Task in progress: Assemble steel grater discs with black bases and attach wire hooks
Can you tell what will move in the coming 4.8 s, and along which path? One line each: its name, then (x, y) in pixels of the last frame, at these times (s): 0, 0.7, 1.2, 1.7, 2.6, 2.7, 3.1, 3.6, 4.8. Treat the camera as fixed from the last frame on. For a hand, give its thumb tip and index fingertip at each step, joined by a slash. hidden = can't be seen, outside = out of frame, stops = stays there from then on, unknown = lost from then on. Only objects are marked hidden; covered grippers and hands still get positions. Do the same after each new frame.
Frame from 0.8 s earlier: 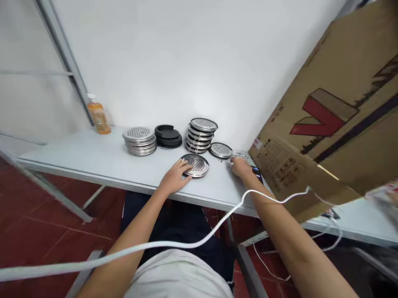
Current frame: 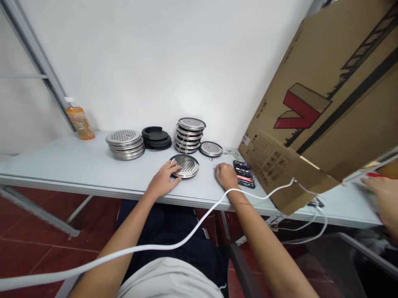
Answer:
left hand: (180, 177)/(181, 167) (180, 178)/(181, 167) (180, 177)/(181, 167) (216, 170)/(215, 163) (214, 172)/(214, 174) (214, 172)/(214, 174) (211, 171)/(212, 167) (211, 173)/(212, 169) (210, 169)/(209, 177)

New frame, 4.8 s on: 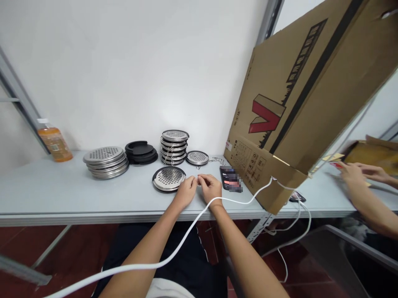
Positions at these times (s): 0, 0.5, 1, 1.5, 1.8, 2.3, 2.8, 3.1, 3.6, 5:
right hand: (199, 177)/(197, 178) (200, 178)/(197, 181) (206, 178)/(205, 176) (323, 195)/(312, 196) (299, 191)/(291, 192) (300, 194)/(292, 190) (300, 195)/(290, 191) (298, 196)/(290, 193) (312, 196)/(312, 191) (195, 178)/(194, 176)

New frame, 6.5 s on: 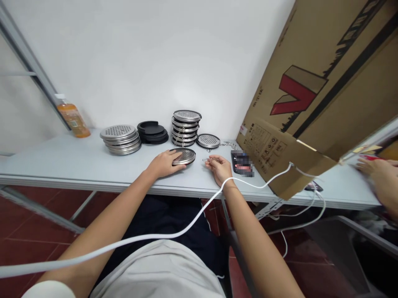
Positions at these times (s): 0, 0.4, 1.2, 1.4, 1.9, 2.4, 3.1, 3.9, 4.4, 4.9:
steel grater disc with black base: (181, 156) (174, 152) (175, 158) (176, 158) (176, 158) (176, 158) (177, 158) (186, 165) (191, 166) (183, 171)
small wire hook: (206, 161) (203, 164) (201, 167) (209, 159) (212, 162) (210, 160) (213, 161) (207, 162) stops
left hand: (185, 165)/(183, 152) (166, 146)/(168, 151) (170, 154)/(170, 153) (170, 152)/(171, 152) (172, 154)/(173, 152) (173, 154)/(173, 152) (173, 154)/(173, 152) (183, 161)/(183, 159) (202, 161)/(190, 155) (182, 163)/(194, 163)
right hand: (208, 160)/(210, 157) (208, 161)/(207, 158) (201, 167)/(200, 168) (209, 159)/(207, 160) (214, 160)/(216, 157) (215, 158)/(216, 156) (215, 158)/(218, 157) (209, 162)/(210, 159) (210, 160)/(211, 159) (206, 165)/(207, 163)

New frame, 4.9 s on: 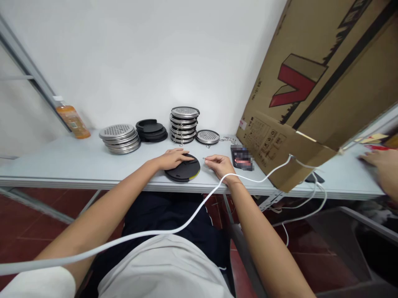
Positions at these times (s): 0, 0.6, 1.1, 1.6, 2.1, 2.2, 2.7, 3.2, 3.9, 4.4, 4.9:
small wire hook: (205, 159) (200, 165) (191, 169) (190, 171) stops
left hand: (181, 160)/(194, 159) (197, 176)/(198, 162) (180, 174)/(192, 165) (189, 175)/(193, 168) stops
right hand: (205, 161)/(206, 159) (203, 165)/(201, 162) (194, 171)/(193, 170) (191, 171)/(188, 172) (191, 172)/(189, 174) (190, 172)/(190, 174) (191, 172)/(190, 175) stops

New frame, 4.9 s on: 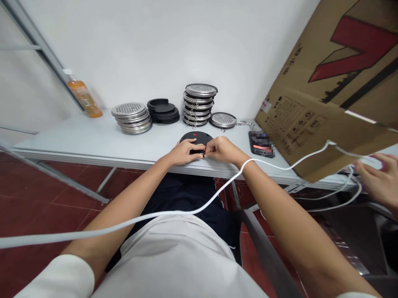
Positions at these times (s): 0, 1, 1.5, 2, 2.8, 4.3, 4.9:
left hand: (203, 157)/(208, 150) (203, 156)/(209, 150) (203, 156)/(208, 149) (203, 158)/(206, 147) (199, 149)/(205, 148) (203, 155)/(206, 148) (203, 157)/(207, 152)
right hand: (209, 154)/(207, 157) (211, 153)/(210, 156) (209, 152)/(210, 154) (207, 154)/(205, 155) (206, 152)/(200, 151) (206, 157)/(204, 160) (208, 155)/(204, 156)

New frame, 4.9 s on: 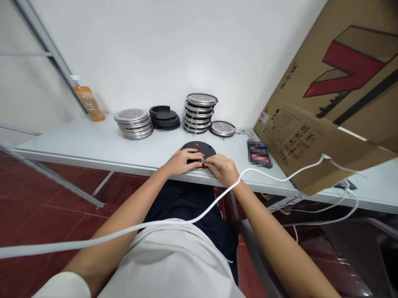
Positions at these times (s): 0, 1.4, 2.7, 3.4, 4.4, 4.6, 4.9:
small wire hook: (203, 163) (199, 175) (205, 162) (202, 161) (200, 165) stops
left hand: (201, 165)/(206, 160) (199, 180)/(204, 172) (201, 160)/(204, 152) (198, 158)/(204, 152) (196, 158)/(204, 151) (200, 166)/(205, 154) (202, 169)/(207, 158)
right hand: (206, 163)/(203, 164) (202, 179)/(201, 186) (208, 166)/(203, 164) (205, 161)/(201, 161) (204, 165)/(201, 167) stops

